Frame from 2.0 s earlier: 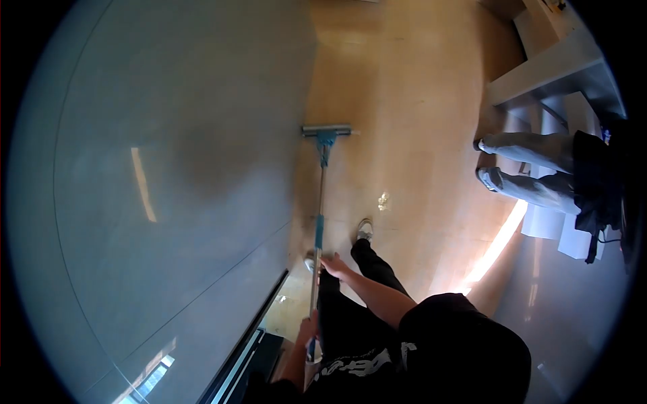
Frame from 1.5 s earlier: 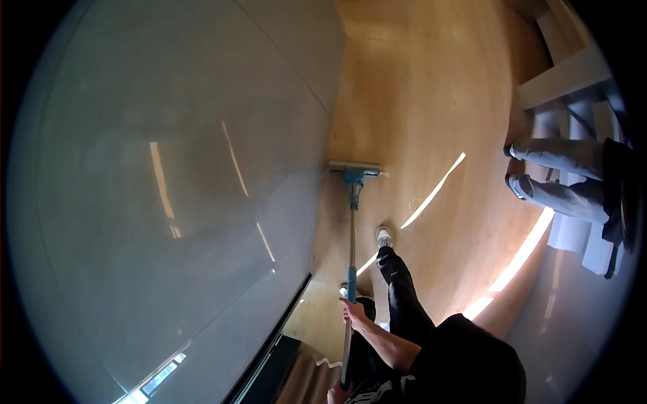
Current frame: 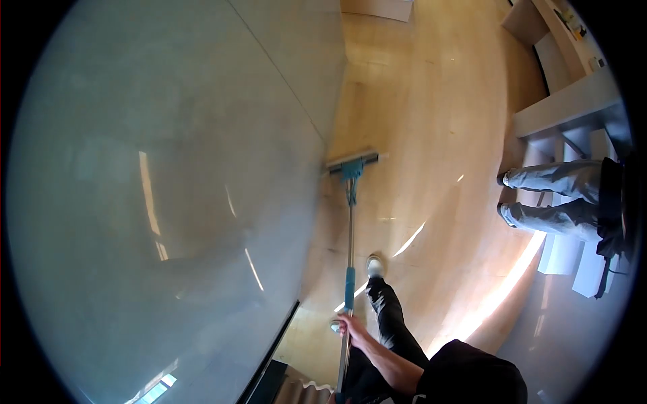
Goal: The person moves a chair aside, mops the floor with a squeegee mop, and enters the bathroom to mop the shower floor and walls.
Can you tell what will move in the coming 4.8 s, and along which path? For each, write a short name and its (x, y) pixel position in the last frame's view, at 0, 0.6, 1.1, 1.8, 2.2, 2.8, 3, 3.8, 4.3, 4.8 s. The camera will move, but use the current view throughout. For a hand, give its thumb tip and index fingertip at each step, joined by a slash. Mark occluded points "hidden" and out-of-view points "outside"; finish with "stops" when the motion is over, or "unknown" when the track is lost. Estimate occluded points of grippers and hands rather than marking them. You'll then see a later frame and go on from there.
teal squeegee mop with metal pole: (350, 277) (399, 197) (387, 225) (392, 131) (351, 304) (382, 152) (372, 126) (339, 303) (374, 163) (353, 199)
left hand: (352, 384)/(349, 391) (397, 336)/(396, 332) (381, 356)/(373, 351) (385, 240)/(379, 245) (341, 389)/(336, 393) (378, 263)/(367, 269) (364, 225)/(356, 235) (323, 399)/(318, 402) (370, 278)/(359, 283) (353, 309)/(348, 313)
right hand: (339, 316)/(343, 319) (388, 244)/(397, 223) (378, 269)/(387, 255) (383, 163)/(386, 158) (336, 355)/(340, 352) (372, 202)/(378, 194) (361, 167)/(368, 161) (328, 338)/(330, 343) (359, 200)/(373, 188) (346, 256)/(357, 235)

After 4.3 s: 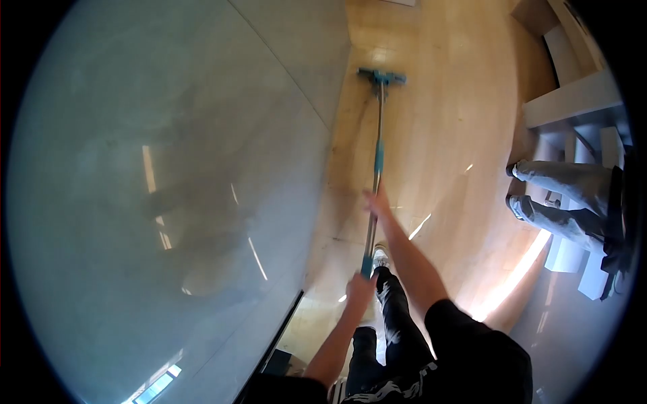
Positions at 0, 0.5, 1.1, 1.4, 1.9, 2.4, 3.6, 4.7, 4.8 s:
teal squeegee mop with metal pole: (379, 154) (356, 192) (326, 351) (343, 327) (411, 216) (365, 341) (472, 241) (408, 321) (437, 303)
left hand: (374, 277)/(362, 281) (355, 306)/(350, 310) outside outside (410, 316)/(405, 319) outside (447, 327)/(441, 333) (357, 402)/outside (383, 386)/(377, 388)
right hand: (363, 193)/(378, 179) (349, 252)/(360, 230) (315, 385)/(321, 380) (331, 357)/(333, 360) (399, 266)/(413, 246) (344, 394)/(360, 382) (448, 268)/(459, 255) (381, 337)/(380, 341) (413, 319)/(416, 319)

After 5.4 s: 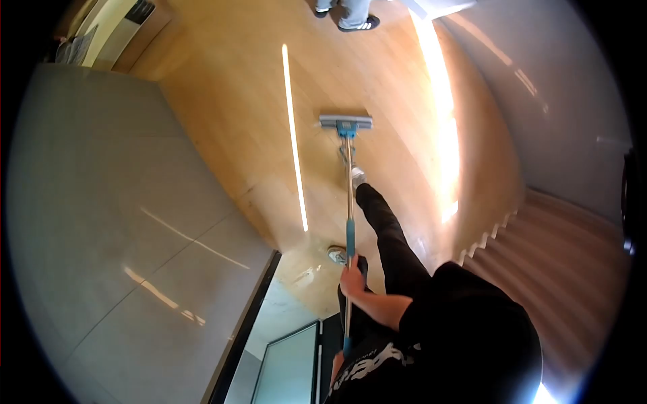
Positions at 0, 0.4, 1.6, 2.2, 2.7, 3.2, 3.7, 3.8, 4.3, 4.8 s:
teal squeegee mop with metal pole: (351, 230) (350, 231) (356, 216) (371, 130) (342, 220) (439, 66) (357, 234) (352, 232) (455, 95) (404, 172)
left hand: (352, 353)/(347, 353) (333, 352)/(328, 353) (344, 340)/(337, 345) (387, 257)/(383, 268) (327, 355)/(326, 358) (431, 151)/(426, 158) (326, 350)/(316, 358) (311, 349)/(301, 357) (421, 163)/(414, 168) (358, 285)/(345, 291)
right hand: (344, 267)/(356, 255) (338, 268)/(344, 265) (345, 250)/(352, 252) (364, 164)/(371, 167) (333, 256)/(339, 257) (428, 88)/(433, 87) (334, 278)/(337, 279) (323, 277)/(323, 280) (429, 124)/(440, 122) (381, 213)/(398, 207)

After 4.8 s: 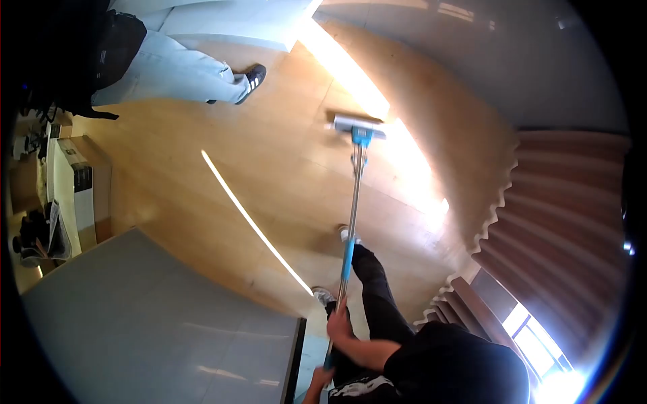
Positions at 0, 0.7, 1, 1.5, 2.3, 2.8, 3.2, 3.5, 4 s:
teal squeegee mop with metal pole: (349, 250) (393, 176) (433, 152) (334, 322) (480, 168) (368, 311) (445, 221) (512, 193) (380, 309)
left hand: (337, 367)/(331, 372) (355, 295)/(347, 301) (406, 267)/(399, 274) (298, 403)/outside (460, 266)/(454, 272) outside (390, 320)/(383, 327) (485, 277)/(482, 278) (318, 400)/(313, 400)
right hand: (332, 314)/(348, 299) (363, 228)/(371, 225) (409, 193)/(423, 183) (309, 366)/(312, 361) (452, 191)/(444, 192) (350, 358)/(355, 359) (418, 261)/(421, 262) (488, 210)/(484, 211) (352, 354)/(363, 348)

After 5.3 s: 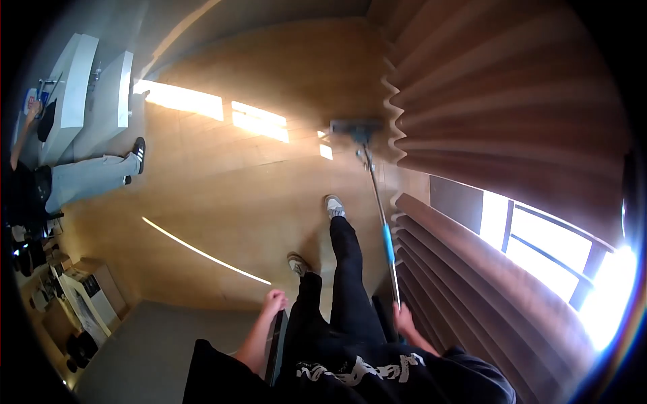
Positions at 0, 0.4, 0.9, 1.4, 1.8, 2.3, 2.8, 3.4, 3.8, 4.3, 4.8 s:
teal squeegee mop with metal pole: (387, 235) (389, 237) (367, 101) (364, 248) (365, 322) (309, 306) (193, 293) (265, 295) (282, 299) (279, 282) (208, 319)
left hand: (283, 292)/(285, 293) (283, 309)/(285, 311) (302, 293)/(306, 292) (276, 340)/(278, 338) (276, 350)/(279, 350) (280, 357)/(283, 354) (308, 349)/(312, 346) (266, 323)/(269, 319) unknown
right hand: (395, 303)/(397, 308) (399, 301)/(403, 307) (388, 154)/(394, 164) (387, 301)/(387, 305) (388, 353)/(390, 353) (338, 323)/(345, 312) (240, 288)/(253, 287) (286, 280)/(299, 275) (288, 294)/(300, 288) (330, 284)/(336, 279) (238, 318)/(240, 317)

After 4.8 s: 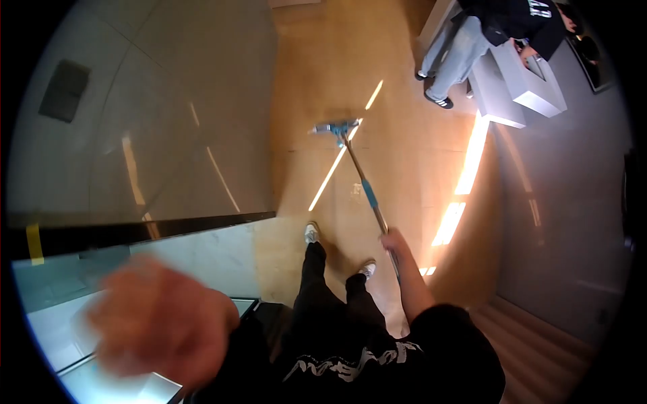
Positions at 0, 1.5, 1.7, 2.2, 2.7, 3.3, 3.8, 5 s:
teal squeegee mop with metal pole: (368, 191) (347, 220) (310, 189) (289, 282) (273, 305) (321, 262) (370, 248) (222, 262)
left hand: (192, 291)/(190, 297) (346, 306)/(348, 307) (326, 321)/(329, 320) (287, 377)/(283, 373) (272, 400)/(267, 393) (280, 354)/(270, 345) (207, 297)/(211, 291) (155, 277)/(158, 277)
right hand: (380, 236)/(382, 239) (377, 265)/(381, 280) (327, 227)/(330, 245) (290, 337)/(289, 346) (272, 335)/(284, 315) (294, 283)/(296, 281) (361, 269)/(359, 273) (222, 285)/(228, 285)

